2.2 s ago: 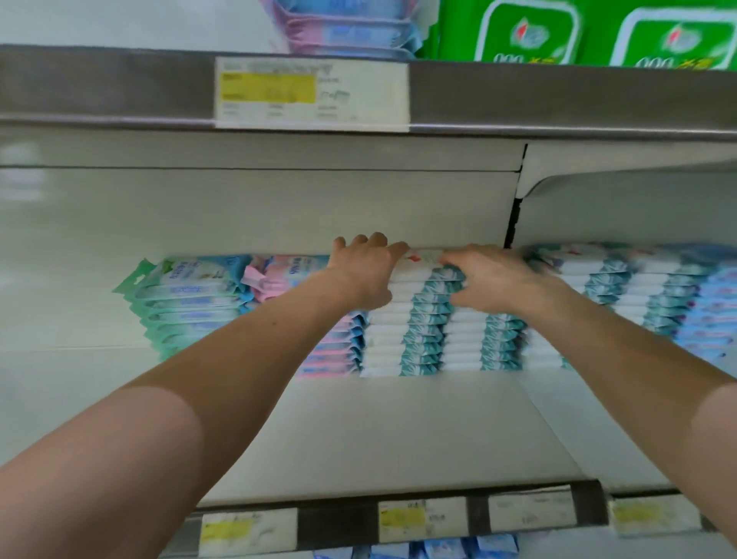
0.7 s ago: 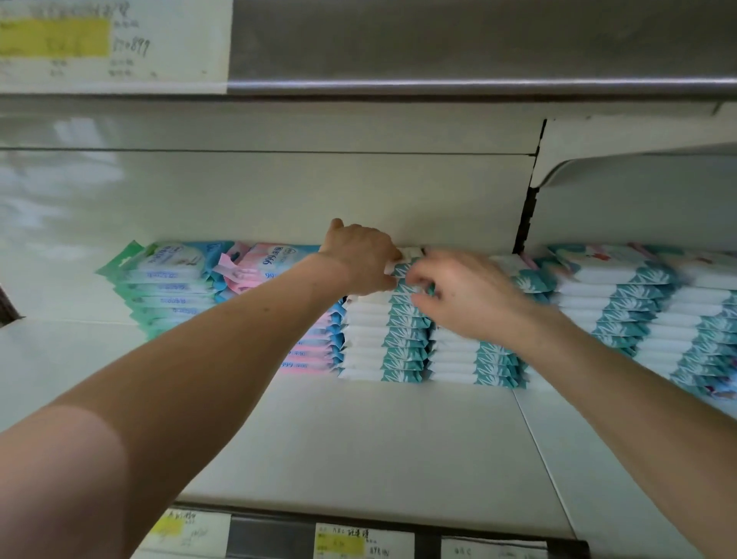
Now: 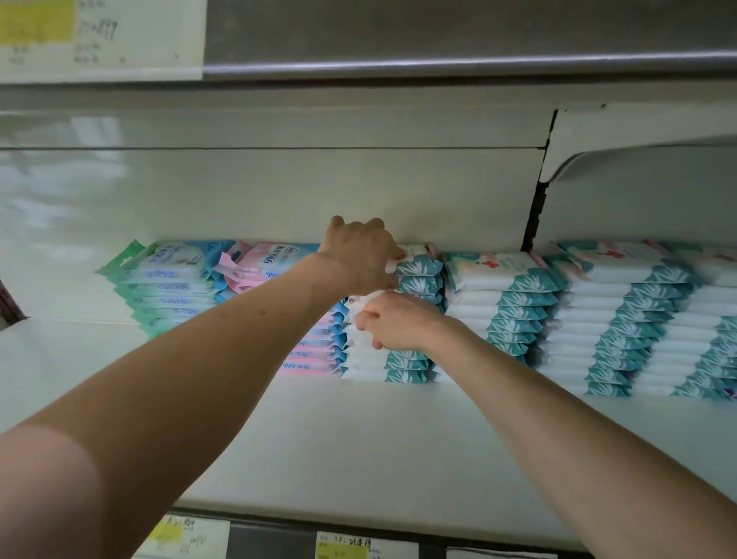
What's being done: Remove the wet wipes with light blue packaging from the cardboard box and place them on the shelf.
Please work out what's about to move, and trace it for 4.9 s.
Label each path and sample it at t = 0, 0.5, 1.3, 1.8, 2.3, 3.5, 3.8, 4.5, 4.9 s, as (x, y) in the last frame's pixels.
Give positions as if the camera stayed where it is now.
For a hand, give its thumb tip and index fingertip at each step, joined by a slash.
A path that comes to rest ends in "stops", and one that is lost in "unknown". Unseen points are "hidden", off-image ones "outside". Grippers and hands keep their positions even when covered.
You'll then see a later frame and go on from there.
left hand: (403, 272)/(404, 246) (387, 278)/(397, 251) (392, 276)/(397, 241) (455, 285)/(459, 232) (448, 290)/(469, 258) (511, 323)/(499, 377) (513, 314)/(507, 376) (625, 286)/(637, 237) (622, 287)/(613, 265)
right hand: (360, 313)/(367, 334) (443, 288)/(454, 268) (422, 261)/(418, 257) (493, 266)/(481, 249) (526, 274)/(511, 268) (486, 285)/(464, 261) (491, 287)/(464, 259) (670, 280)/(637, 256) (663, 283)/(647, 289)

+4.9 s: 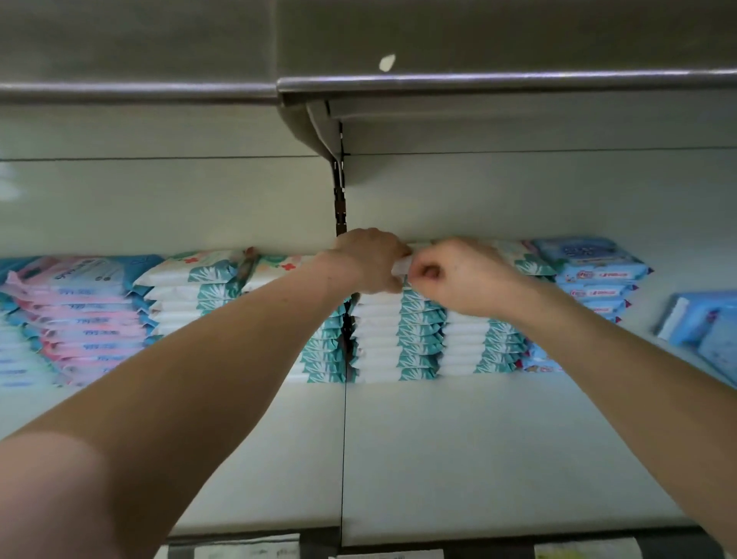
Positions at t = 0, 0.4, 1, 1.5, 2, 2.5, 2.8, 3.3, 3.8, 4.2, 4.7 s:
left hand: (404, 280)/(405, 261) (399, 285)/(401, 248) (393, 284)/(401, 245) (364, 299)/(387, 242) (384, 267)/(378, 253) (455, 268)/(456, 239) (473, 266)/(480, 235) (492, 273)/(482, 256) (493, 273)/(477, 247) (492, 270)/(484, 236) (548, 268)/(540, 227)
right hand: (415, 275)/(410, 280) (376, 323)/(375, 340) (408, 368)/(402, 361) (425, 276)/(424, 238) (413, 265)/(409, 246) (473, 252)/(466, 248) (532, 262)/(516, 244) (506, 267)/(489, 245) (494, 319)/(478, 318) (481, 322)/(473, 335) (608, 232)/(597, 244)

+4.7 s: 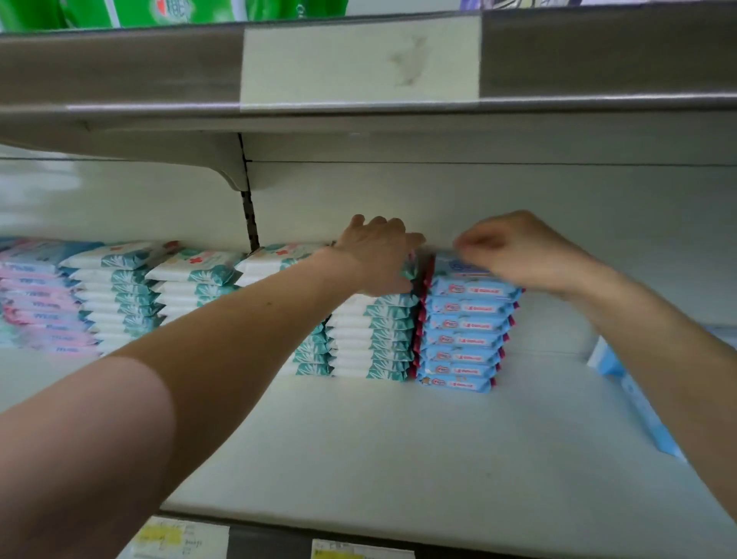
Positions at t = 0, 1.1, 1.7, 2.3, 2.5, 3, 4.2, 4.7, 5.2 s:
left hand: (417, 279)/(423, 238) (449, 301)/(452, 259) (443, 299)/(450, 249) (436, 288)/(427, 275) (438, 293)/(435, 250) (346, 256)/(328, 243) (355, 273)/(354, 237) (163, 264)/(183, 221) outside
right hand: (461, 246)/(456, 258) (458, 298)/(438, 326) (472, 287)/(442, 324) (464, 277)/(460, 270) (463, 274)/(461, 268) (435, 295)/(440, 254) (380, 275)/(370, 244) (160, 266)/(172, 228) outside

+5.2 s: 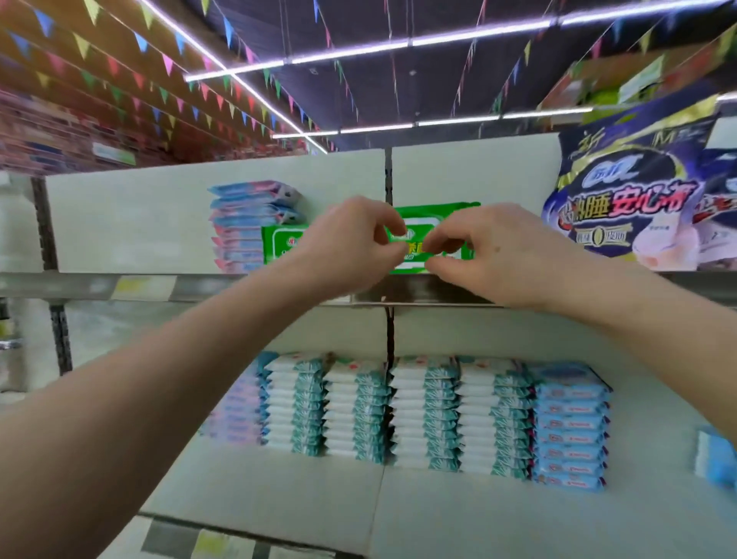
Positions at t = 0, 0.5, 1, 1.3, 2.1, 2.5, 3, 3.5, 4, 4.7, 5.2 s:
left hand: (410, 238)/(409, 228) (399, 240)/(399, 183) (394, 249)/(395, 205) (370, 231)/(369, 189) (288, 239)/(297, 222) (279, 235)/(282, 205) (226, 210)/(220, 173) (249, 233)/(249, 176) (207, 184)/(221, 209) (227, 191)/(241, 225) (250, 170)/(246, 162)
right hand: (422, 256)/(415, 246) (424, 232)/(418, 188) (427, 241)/(421, 210) (417, 231)/(419, 210) (299, 239)/(302, 224) (284, 230)/(299, 225) (263, 204)/(264, 168) (262, 217)/(258, 181) (248, 216)/(258, 186) (258, 209)/(267, 189) (273, 193)/(281, 168)

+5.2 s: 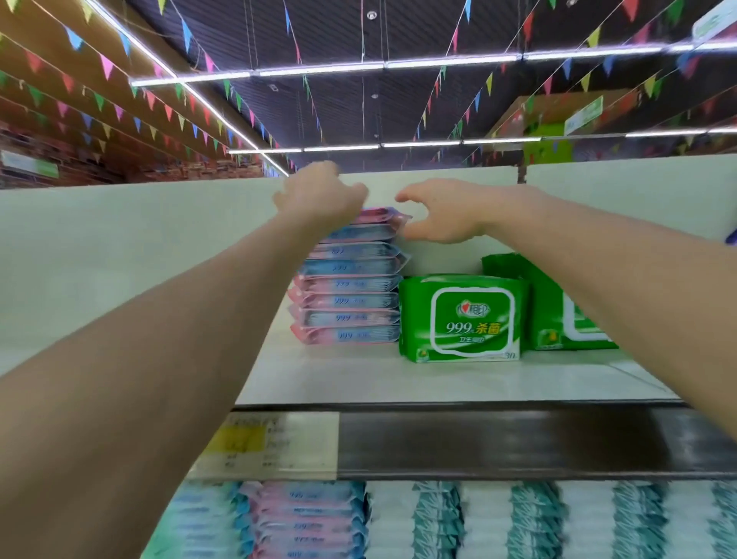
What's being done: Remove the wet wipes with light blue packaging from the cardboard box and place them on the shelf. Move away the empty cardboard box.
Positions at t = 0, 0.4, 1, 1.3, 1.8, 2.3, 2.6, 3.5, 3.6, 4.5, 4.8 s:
left hand: (359, 191)/(337, 178) (510, 311)/(500, 261) (485, 302)/(484, 278) (480, 302)/(475, 274) (343, 385)/(336, 339) outside unknown
right hand: (397, 226)/(395, 189) (524, 282)/(506, 250) (533, 290)/(507, 247) (509, 316)/(486, 279) (380, 427)/(363, 376) outside unknown

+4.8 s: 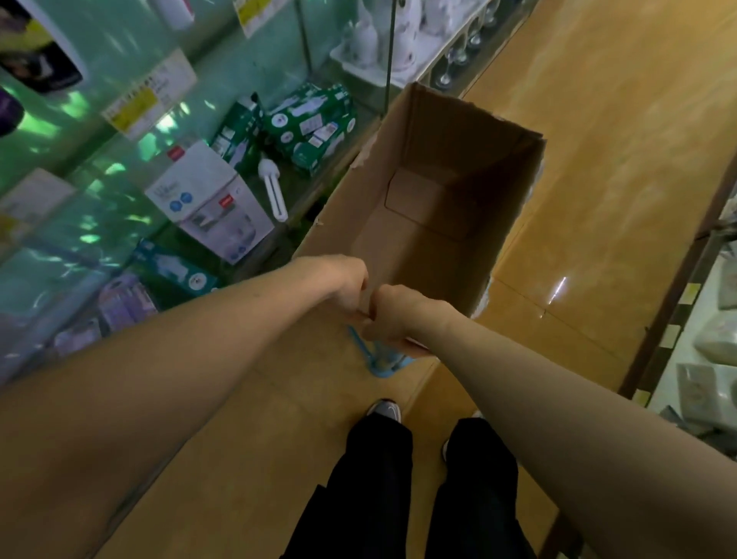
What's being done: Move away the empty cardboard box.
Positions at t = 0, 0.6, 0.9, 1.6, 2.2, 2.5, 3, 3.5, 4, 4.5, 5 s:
red cardboard box: (420, 219) (436, 212) (494, 200) outside outside outside outside outside outside outside outside
left hand: (350, 309)/(360, 293) (373, 290)/(372, 296) (476, 240)/(470, 230) outside outside outside outside outside outside outside outside
right hand: (366, 331)/(373, 324) (400, 313)/(404, 315) (504, 248)/(515, 249) outside outside outside outside outside outside outside outside

